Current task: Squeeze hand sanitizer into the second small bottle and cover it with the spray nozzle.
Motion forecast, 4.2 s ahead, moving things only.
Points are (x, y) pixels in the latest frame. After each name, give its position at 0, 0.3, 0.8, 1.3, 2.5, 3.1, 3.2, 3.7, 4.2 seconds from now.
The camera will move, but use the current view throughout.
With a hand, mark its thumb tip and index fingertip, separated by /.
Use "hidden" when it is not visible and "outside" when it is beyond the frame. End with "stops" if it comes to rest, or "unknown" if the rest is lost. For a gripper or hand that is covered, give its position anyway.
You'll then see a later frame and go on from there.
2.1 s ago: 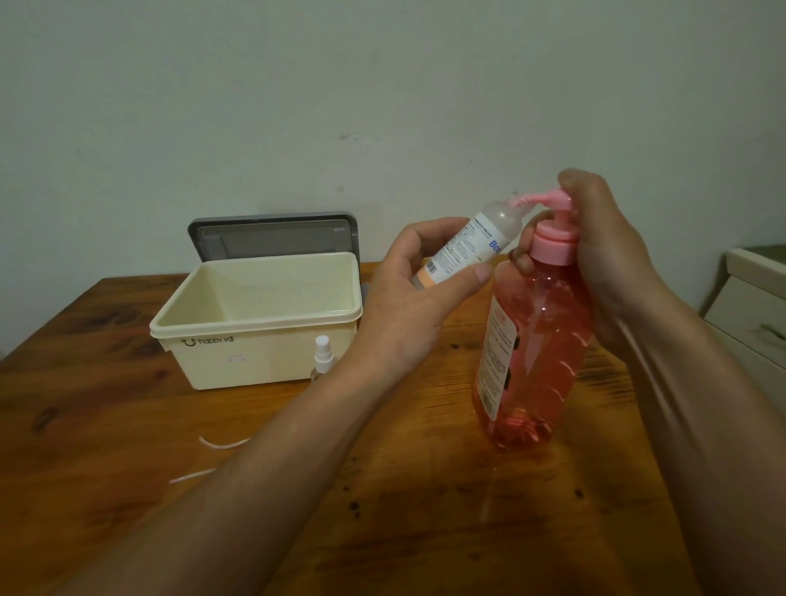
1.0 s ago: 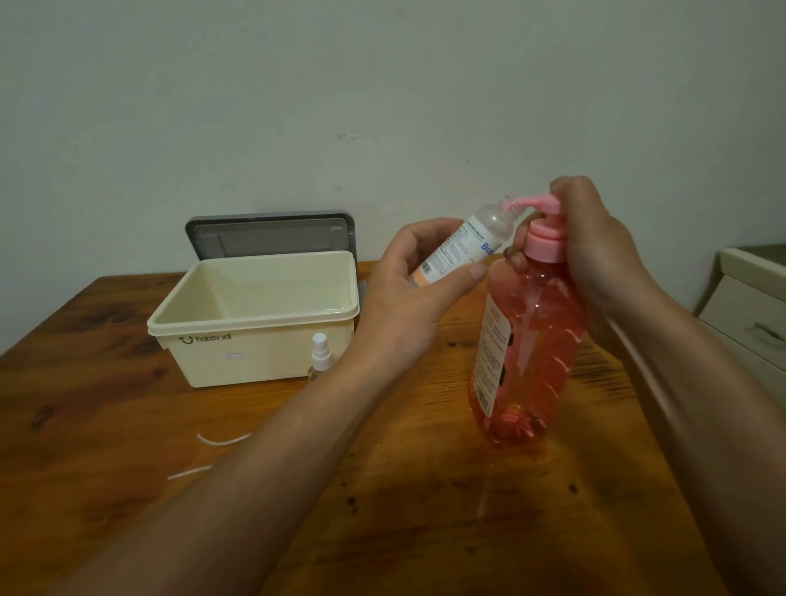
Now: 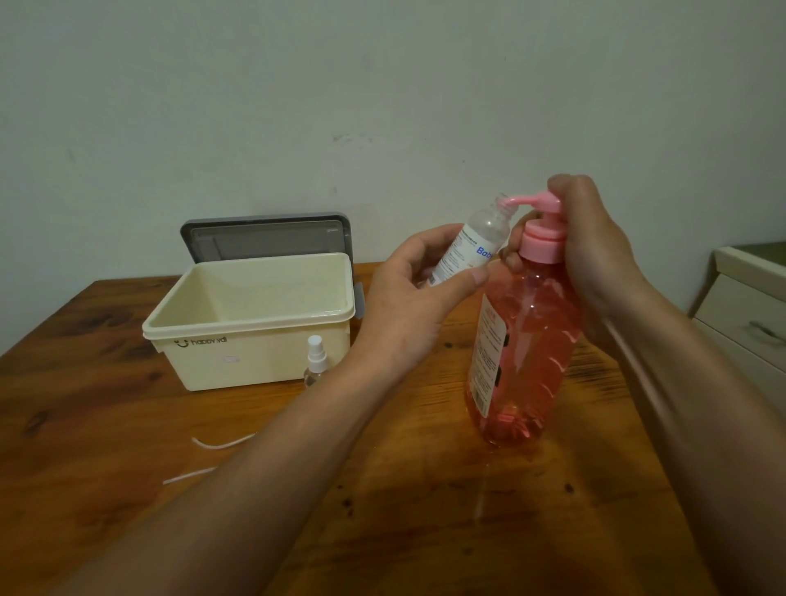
small bottle with white label: (470, 251) (469, 246) (470, 244) (474, 245) (458, 273) (411, 301) (406, 304) (376, 317) (350, 339)
left hand: (487, 268)/(468, 225) (483, 264)/(467, 220) (485, 264)/(468, 217) (488, 265)/(470, 221) (477, 290)/(450, 239) (430, 319)/(404, 263) (424, 323)/(397, 262) (394, 342)/(369, 282) (362, 355)/(337, 302)
right hand: (546, 174)/(510, 241) (547, 169)/(508, 243) (550, 161)/(509, 243) (557, 158)/(504, 228) (577, 152)/(497, 228) (611, 120)/(543, 150) (625, 111)/(564, 129) (393, 271)/(408, 224) (335, 341)/(339, 310)

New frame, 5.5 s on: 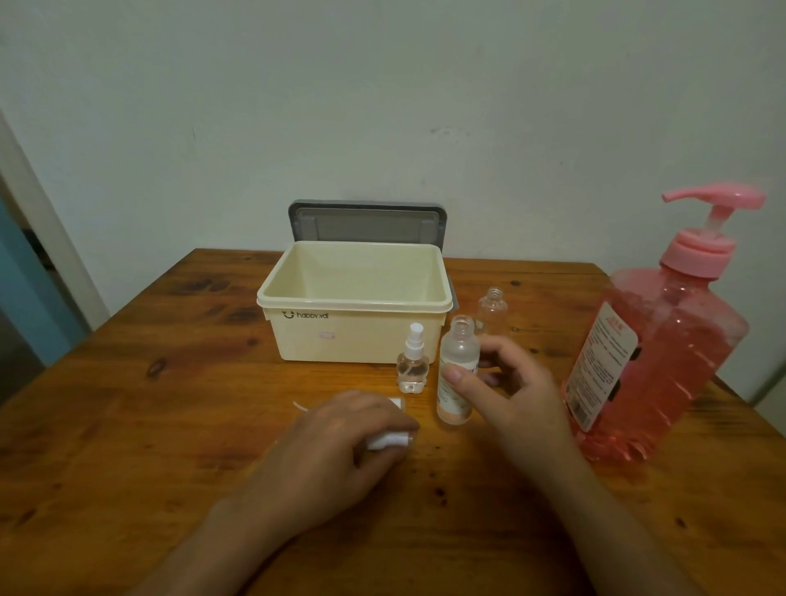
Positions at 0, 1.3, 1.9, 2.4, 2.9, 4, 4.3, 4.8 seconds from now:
small bottle with white label: (457, 372) (448, 386) (447, 391) (444, 395) (446, 395) (440, 403) stops
white spray nozzle with tube: (383, 440) (426, 227) (440, 322) (445, 327) (445, 329) (441, 333) (437, 330) (443, 331)
left hand: (411, 449)/(427, 421) (419, 206)/(416, 176) (431, 313)/(437, 286) (438, 326)/(447, 297) (442, 337)/(445, 303) (448, 340)/(455, 311) stops
right hand: (451, 374)/(449, 348) (440, 391)/(438, 363) (438, 390)/(434, 363) (437, 388)/(432, 361) (439, 390)/(434, 362) (436, 396)/(428, 368) stops

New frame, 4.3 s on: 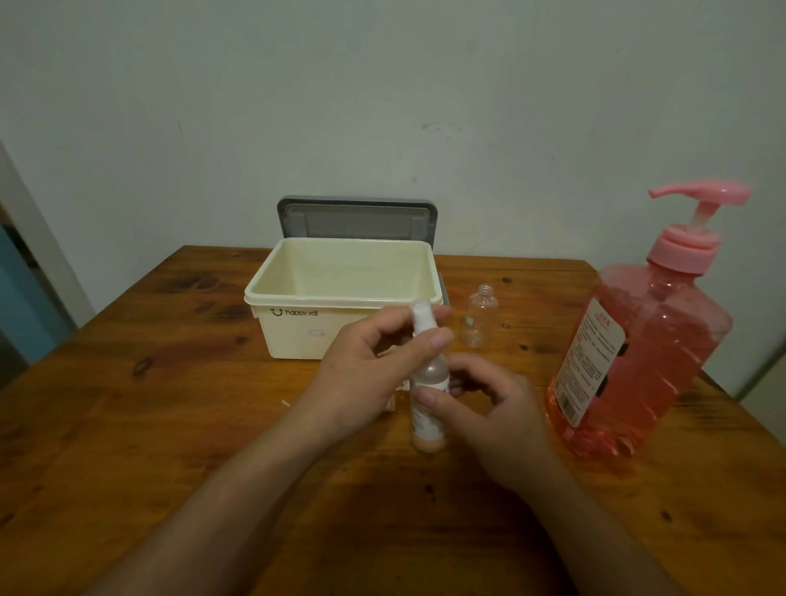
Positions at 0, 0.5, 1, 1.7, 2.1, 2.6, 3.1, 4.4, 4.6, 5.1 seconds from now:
small bottle with white label: (430, 401) (427, 403) (428, 403) (428, 403) (428, 404) (427, 406) (427, 406) (368, 338) (358, 337) (353, 353)
white spray nozzle with tube: (425, 327) (432, 328) (426, 329) (432, 330) (432, 330) (432, 331) (431, 332) (365, 274) (352, 278) (349, 302)
left hand: (442, 332)/(452, 307) (440, 334)/(448, 307) (443, 336)/(452, 316) (447, 351)/(450, 319) (434, 342)/(445, 314) (439, 351)/(446, 322) (447, 350)/(450, 324) (377, 286)/(384, 255) (364, 284)/(370, 259) (357, 306)/(364, 285)
right hand: (425, 390)/(418, 363) (425, 392)/(415, 367) (424, 391)/(415, 367) (426, 392)/(417, 364) (427, 390)/(416, 368) (425, 390)/(415, 367) (426, 392)/(414, 367) (463, 358)/(438, 347) stops

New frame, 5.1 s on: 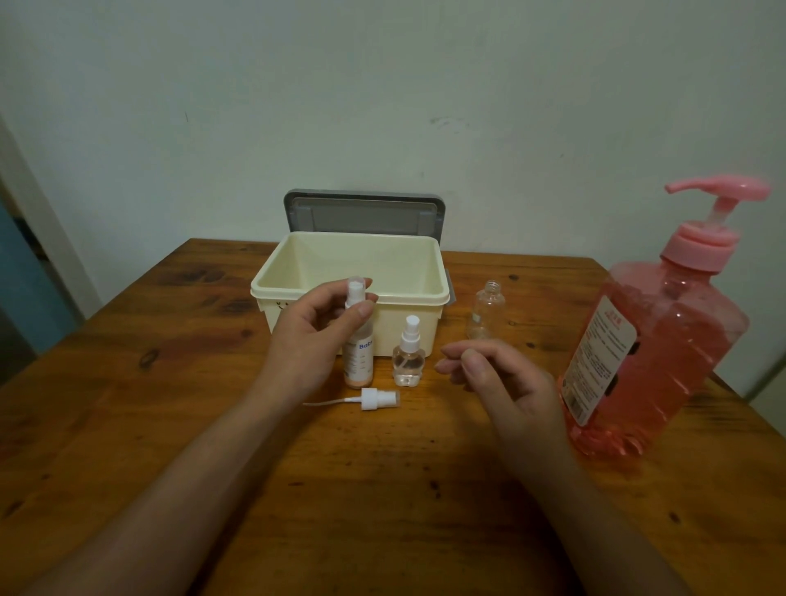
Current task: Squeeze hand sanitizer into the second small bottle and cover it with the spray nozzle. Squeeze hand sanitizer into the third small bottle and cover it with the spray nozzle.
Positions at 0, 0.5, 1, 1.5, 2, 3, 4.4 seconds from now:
small clear bottle: (488, 310) (488, 310) (488, 310) (488, 310) (488, 310) (513, 290) (636, 226)
left hand: (364, 301)/(371, 280) (364, 309)/(367, 278) (326, 283)/(325, 253) (527, 327)/(519, 272) (526, 318)/(482, 265) (541, 295)/(512, 264) (653, 237)/(625, 202)
right hand: (470, 354)/(444, 346) (468, 354)/(441, 348) (472, 351)/(446, 349) (774, 249)/(655, 267) outside (709, 88)/(631, 168) (609, 103)/(586, 185)

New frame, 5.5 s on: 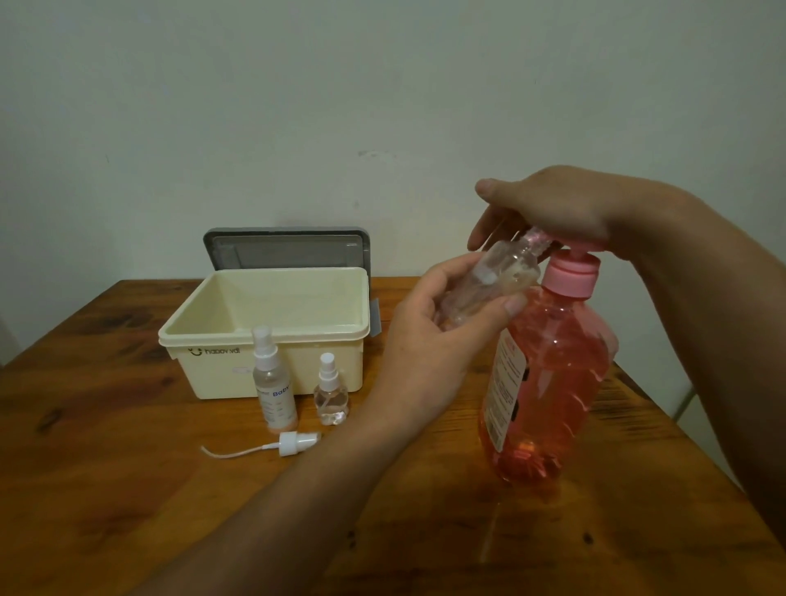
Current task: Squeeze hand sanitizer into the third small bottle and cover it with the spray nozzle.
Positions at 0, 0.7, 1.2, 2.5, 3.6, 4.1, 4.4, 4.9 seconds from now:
left hand: (516, 303)/(489, 255) (512, 298)/(489, 251) (515, 299)/(491, 255) (516, 306)/(491, 261) (516, 301)/(494, 258) (510, 306)/(493, 263) (519, 301)/(487, 258) (501, 287)/(475, 260)
right hand: (476, 184)/(473, 248) (473, 166)/(471, 240) (475, 171)/(476, 247) (473, 177)/(492, 250) (475, 177)/(493, 250) (475, 180)/(492, 253) (478, 172)/(495, 248) (478, 157)/(493, 243)

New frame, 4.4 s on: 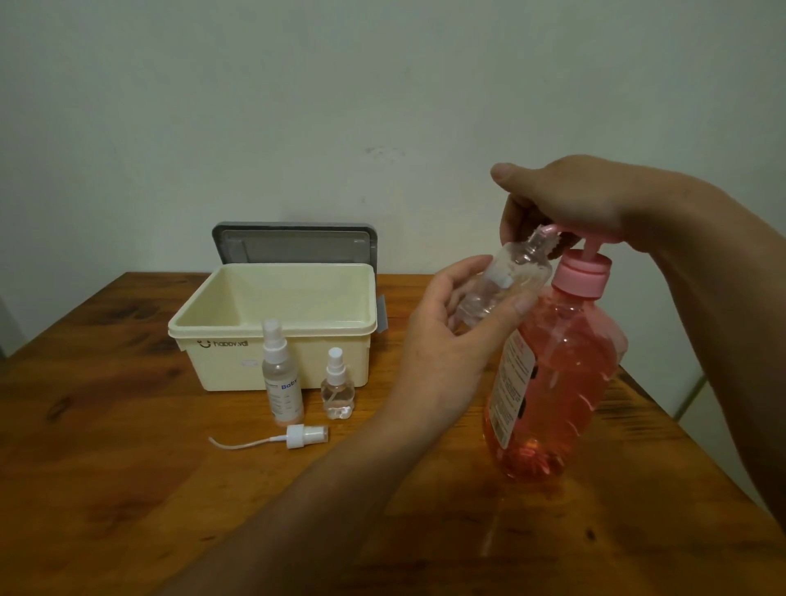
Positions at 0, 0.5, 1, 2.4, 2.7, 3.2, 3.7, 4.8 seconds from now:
left hand: (530, 299)/(498, 256) (513, 284)/(487, 258) (508, 300)/(480, 252) (513, 302)/(485, 254) (515, 304)/(487, 258) stops
right hand: (491, 171)/(505, 247) (491, 156)/(503, 242) (490, 156)/(502, 242) (493, 152)/(504, 240) (489, 167)/(502, 248) (490, 164)/(502, 245) (490, 157)/(504, 245) (491, 153)/(505, 243)

